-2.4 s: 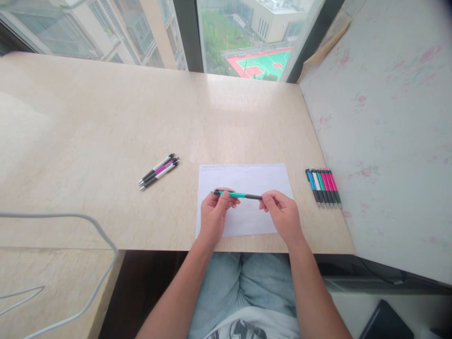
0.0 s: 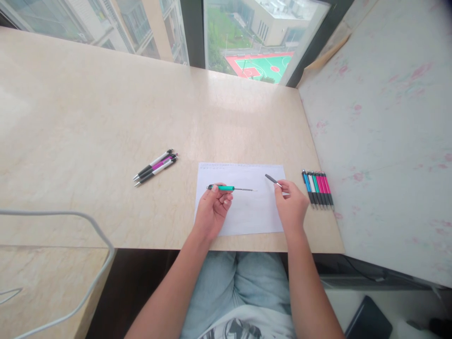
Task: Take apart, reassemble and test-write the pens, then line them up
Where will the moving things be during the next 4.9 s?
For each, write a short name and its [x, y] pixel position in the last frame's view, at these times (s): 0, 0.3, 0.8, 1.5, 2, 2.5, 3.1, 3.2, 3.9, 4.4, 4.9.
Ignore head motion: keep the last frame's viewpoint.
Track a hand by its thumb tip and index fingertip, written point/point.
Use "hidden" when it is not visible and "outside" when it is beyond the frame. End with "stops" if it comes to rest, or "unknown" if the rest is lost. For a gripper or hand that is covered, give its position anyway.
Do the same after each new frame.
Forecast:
black pen grip section: [273, 180] [266, 179] [264, 180] [259, 176] [261, 176] [263, 174] [261, 177] [262, 176] [261, 176] [253, 176] [253, 176]
thin ink refill: [244, 189] [245, 190] [246, 191] [246, 191] [246, 190] [246, 191] [248, 192] [249, 195] [250, 193] [251, 193] [248, 198]
left hand: [217, 185]/[223, 187] [219, 185]/[224, 187] [220, 185]/[225, 188] [221, 186]/[225, 187] [221, 186]/[225, 187] [220, 186]/[226, 187] [223, 186]/[228, 188] [224, 186]/[228, 188] [226, 187]/[230, 188] [227, 188]/[231, 188] [231, 192]/[232, 190]
right hand: [276, 186]/[276, 184] [270, 187]/[270, 189] [268, 187]/[268, 189] [262, 183]/[263, 186] [263, 183]/[265, 186] [263, 183]/[265, 185] [262, 184]/[264, 187] [262, 183]/[263, 187] [262, 184]/[264, 188] [264, 194]/[260, 194] [254, 203]/[250, 205]

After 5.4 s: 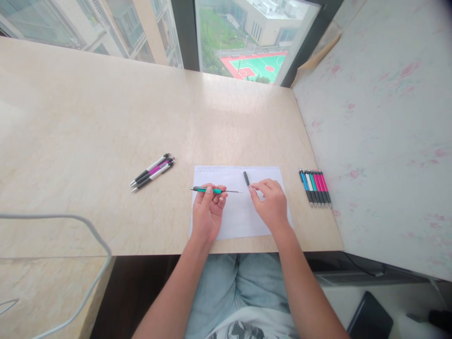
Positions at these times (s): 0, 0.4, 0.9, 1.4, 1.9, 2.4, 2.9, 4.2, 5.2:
green pen barrel: [208, 190] [209, 190] [210, 190] [210, 190] [219, 193] [212, 192] [214, 191] [223, 194] [212, 196]
thin ink refill: [232, 191] [233, 194] [235, 194] [233, 195] [241, 201] [253, 192] [241, 182] [240, 178] [240, 178]
small metal spring: [249, 186] [242, 177] [243, 177] stops
left hand: [213, 187]/[213, 188] [214, 188]/[215, 188] [215, 188]/[216, 188] [217, 188]/[217, 188] [227, 193]/[228, 193] [217, 188]/[220, 189] [219, 189]/[222, 190] [228, 196]/[229, 194] [221, 199]/[221, 194]
right hand: [254, 189]/[250, 189] [244, 180]/[241, 180] [253, 179]/[249, 178] [258, 181]/[252, 178] [247, 203]/[244, 204] [262, 202]/[264, 209] [252, 192]/[256, 202] [247, 209]/[240, 208] [244, 192]/[237, 190]

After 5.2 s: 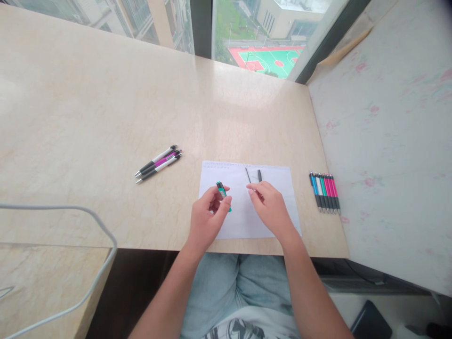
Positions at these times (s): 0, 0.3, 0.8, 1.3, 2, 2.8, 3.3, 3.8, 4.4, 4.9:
green pen barrel: [223, 195] [228, 196] [181, 188] [207, 192] [213, 194] [238, 199] [238, 179] stops
small white plastic pen part: hidden hidden [226, 172] [232, 174] [238, 176] [245, 178] stops
left hand: [230, 198]/[229, 192] [233, 200]/[234, 194] [186, 185]/[189, 183] [213, 191]/[214, 188] [220, 194]/[221, 191] [241, 202]/[231, 185] [228, 198]/[225, 185] [237, 203]/[239, 207] [256, 216]/[254, 224] [257, 217]/[254, 223]
right hand: [253, 191]/[245, 189] [257, 185]/[246, 182] [239, 185]/[231, 182] [239, 179]/[231, 174] [253, 183]/[249, 177] [243, 214]/[240, 213] [242, 192]/[243, 194] [261, 208]/[257, 206] [257, 214]/[248, 214] [256, 214]/[247, 214]

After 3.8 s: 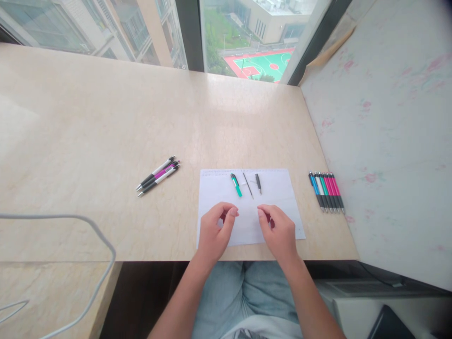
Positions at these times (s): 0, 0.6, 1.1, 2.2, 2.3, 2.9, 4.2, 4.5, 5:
green pen barrel: [237, 185] [237, 185] [237, 185] hidden hidden [224, 192] [229, 205] [233, 206] [235, 207]
small white plastic pen part: [242, 184] [242, 184] [242, 184] hidden hidden hidden [251, 204] [251, 206] [252, 209]
left hand: [234, 210]/[237, 214] [255, 222]/[254, 229] [255, 223]/[254, 229] [234, 187]/[234, 174] [233, 188]/[235, 172] [228, 196]/[229, 189] [233, 208]/[229, 199] [237, 209]/[236, 203] [239, 210]/[236, 205]
right hand: [260, 213]/[256, 211] [256, 219]/[248, 220] [256, 219]/[247, 219] [265, 221]/[256, 217] [265, 221]/[256, 217] [264, 219]/[255, 217] [257, 208]/[251, 205] [260, 212]/[250, 209] [256, 214]/[252, 213]

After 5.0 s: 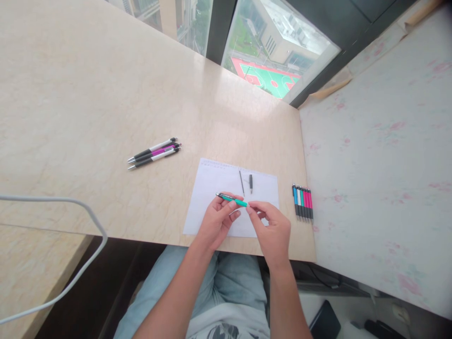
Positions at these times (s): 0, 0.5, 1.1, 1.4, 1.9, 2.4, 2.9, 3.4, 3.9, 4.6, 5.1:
thin ink refill: [242, 183] [242, 183] [242, 183] [242, 183] [242, 183] [242, 183] [236, 190] [246, 213] [270, 208] [266, 212] [257, 207]
right hand: [251, 209]/[247, 207] [251, 210]/[246, 207] [251, 209]/[245, 207] [250, 210]/[245, 207] [254, 206]/[250, 204] [243, 193]/[243, 184] [244, 206]/[242, 205] [251, 219]/[246, 216] [289, 212]/[284, 210] [281, 219]/[277, 216] [266, 209]/[263, 209]

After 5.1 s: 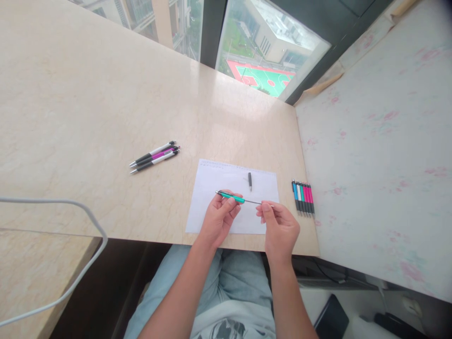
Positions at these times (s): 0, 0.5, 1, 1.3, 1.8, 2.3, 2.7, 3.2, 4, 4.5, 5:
small metal spring: [245, 180] [245, 180] [245, 180] [245, 180] [245, 180] [245, 180] [245, 180] [244, 177] [276, 205] [271, 206] [260, 200]
right hand: [264, 204]/[262, 205] [259, 207]/[258, 209] [256, 203]/[258, 219] [256, 201]/[254, 213] [254, 206]/[252, 206] [250, 206]/[250, 204] [251, 185]/[248, 181] [248, 179]/[245, 182] [275, 206]/[274, 205] [272, 209]/[271, 206] [259, 205]/[258, 201]

